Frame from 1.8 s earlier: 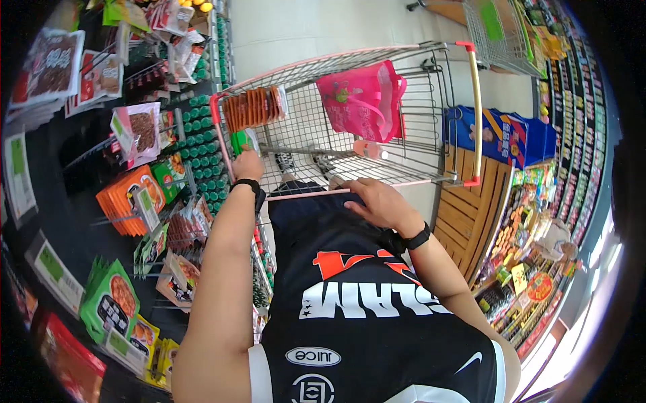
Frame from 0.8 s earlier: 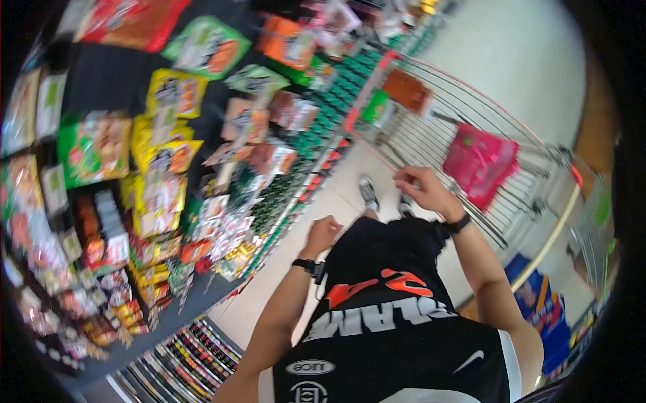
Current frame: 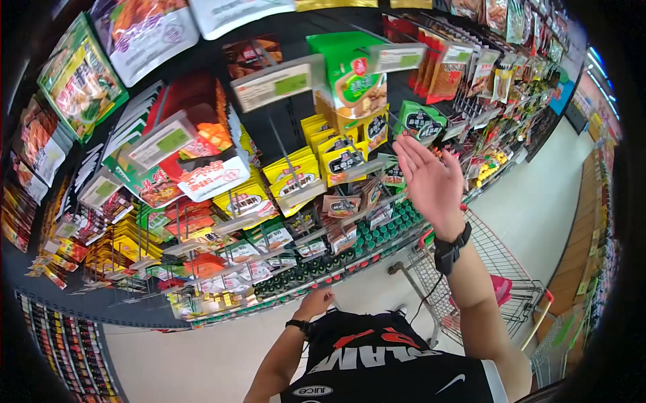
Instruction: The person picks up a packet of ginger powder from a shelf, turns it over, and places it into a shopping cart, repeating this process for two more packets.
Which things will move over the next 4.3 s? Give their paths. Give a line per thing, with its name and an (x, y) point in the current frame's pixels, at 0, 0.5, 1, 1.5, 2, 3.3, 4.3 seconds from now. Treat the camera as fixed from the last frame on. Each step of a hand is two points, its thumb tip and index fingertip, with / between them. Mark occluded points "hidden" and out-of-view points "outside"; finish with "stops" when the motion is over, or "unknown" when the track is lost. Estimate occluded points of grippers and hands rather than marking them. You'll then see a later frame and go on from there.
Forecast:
green ginger powder packet: (353, 81) (353, 81) (394, 111) (466, 202) (479, 248) (502, 258) (445, 239)
left hand: (334, 297)/(331, 297) (307, 290)/(305, 289) (322, 297)/(321, 294) (379, 276)/(379, 274) (471, 269)/(470, 255) (492, 257)/(494, 248) (444, 245)/(440, 247)
right hand: (445, 147)/(410, 136) (398, 114)/(384, 116) (426, 137)/(412, 119) (481, 230)/(476, 222) (475, 294)/(480, 277) (499, 273)/(496, 270) (462, 305)/(461, 306)

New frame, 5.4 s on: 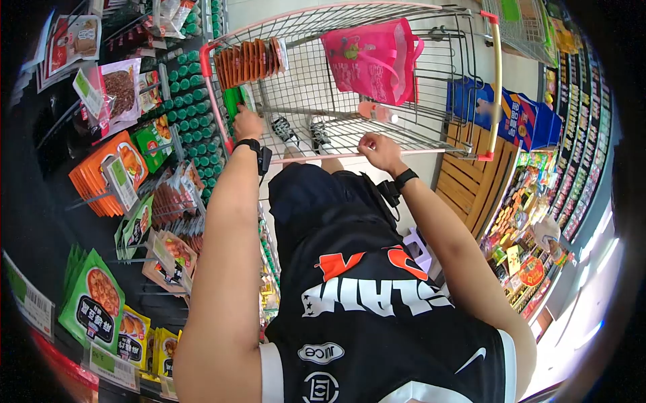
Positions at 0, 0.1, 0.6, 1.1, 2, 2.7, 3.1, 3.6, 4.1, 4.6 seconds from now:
left hand: (250, 113)/(242, 109) (251, 113)/(240, 108) (255, 113)/(239, 107) (257, 108)/(261, 90) (254, 112)/(255, 103) (252, 116)/(252, 108) (252, 114)/(256, 101) (253, 111)/(254, 102) (298, 118)/(290, 106) (351, 193)/(341, 179)

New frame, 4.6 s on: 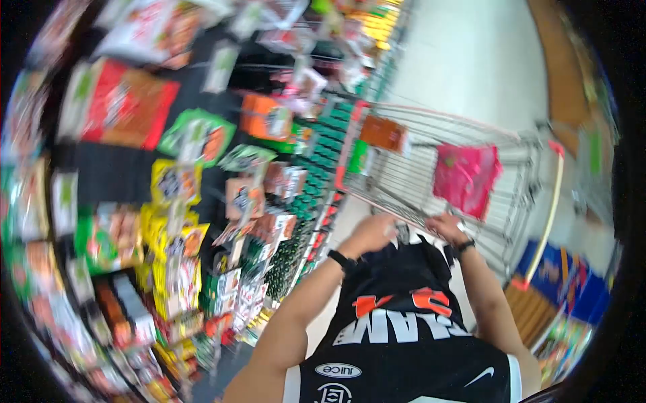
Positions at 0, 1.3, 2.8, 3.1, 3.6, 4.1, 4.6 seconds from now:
green ginger powder packet: (109, 238) (109, 238) (132, 286) (168, 279) (354, 254) (403, 247) (376, 171)
left hand: (396, 233)/(395, 221) (289, 320)/(285, 310) (293, 319)/(289, 310) (296, 321)/(293, 312) (304, 285)/(329, 276) (388, 240)/(388, 233) (376, 176)/(372, 171)
right hand: (428, 225)/(428, 225) (136, 256)/(132, 257) (132, 292)/(124, 282) (192, 287)/(187, 272) (394, 253)/(380, 249) (432, 256)/(417, 245) (435, 238)/(433, 224)

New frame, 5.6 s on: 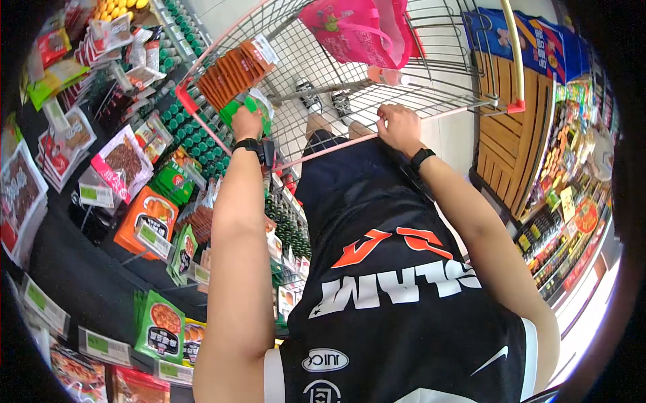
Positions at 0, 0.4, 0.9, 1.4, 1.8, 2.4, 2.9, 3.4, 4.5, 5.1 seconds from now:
green ginger powder packet: outside outside outside outside outside outside outside outside outside (323, 397)
left hand: (258, 109)/(249, 113) (253, 112)/(243, 115) (247, 114)/(237, 117) (245, 114)/(232, 114) (251, 120)/(244, 110) (277, 151)/(259, 141) (351, 248)/(336, 244) (341, 336)/(330, 338) (338, 339)/(330, 337) (353, 365)/(323, 360)
right hand: (381, 118)/(383, 116) (382, 118)/(384, 116) (381, 117)/(384, 117) (381, 117)/(383, 116) (381, 118)/(383, 116) (378, 125)/(382, 117) (378, 116)/(382, 115) outside/(292, 396) outside (338, 374)/(322, 390)

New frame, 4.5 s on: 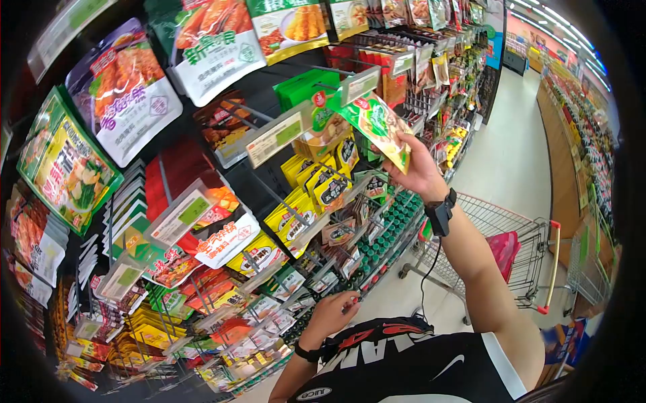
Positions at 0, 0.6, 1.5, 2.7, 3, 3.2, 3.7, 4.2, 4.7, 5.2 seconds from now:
green ginger powder packet: (378, 129) (435, 206) (507, 225) (493, 236) (490, 241) (480, 217) (444, 222) (439, 224) (437, 224) (442, 219)
left hand: (359, 306)/(357, 296) (433, 265)/(422, 236) (488, 251)/(477, 231) (483, 252)/(483, 234) (480, 243)/(479, 239) (469, 225)/(466, 223) (441, 228)/(436, 228) (437, 233)/(432, 234) (438, 232)/(433, 231) (443, 232)/(447, 231)
right hand: (399, 134)/(386, 132) (446, 230)/(441, 208) (508, 243)/(502, 243) (494, 243)/(485, 236) (489, 247)/(479, 251) (496, 233)/(483, 239) (473, 257)/(472, 265) stops

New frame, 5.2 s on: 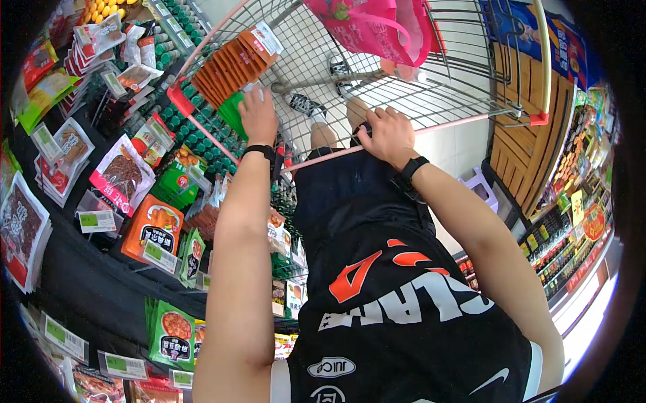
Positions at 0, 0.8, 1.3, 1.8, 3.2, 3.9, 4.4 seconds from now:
green ginger powder packet: (233, 402) (233, 402) (233, 402) (233, 402) (233, 402) outside outside
left hand: (266, 105)/(265, 92) (263, 121)/(261, 93) (264, 119)/(261, 93) (287, 111)/(278, 99) (346, 275)/(346, 272) (349, 283)/(348, 280) (342, 287)/(341, 284)
right hand: (364, 127)/(372, 120) (364, 127)/(373, 122) (365, 128)/(374, 122) (361, 130)/(372, 120) outside/(292, 401) outside/(243, 389) outside

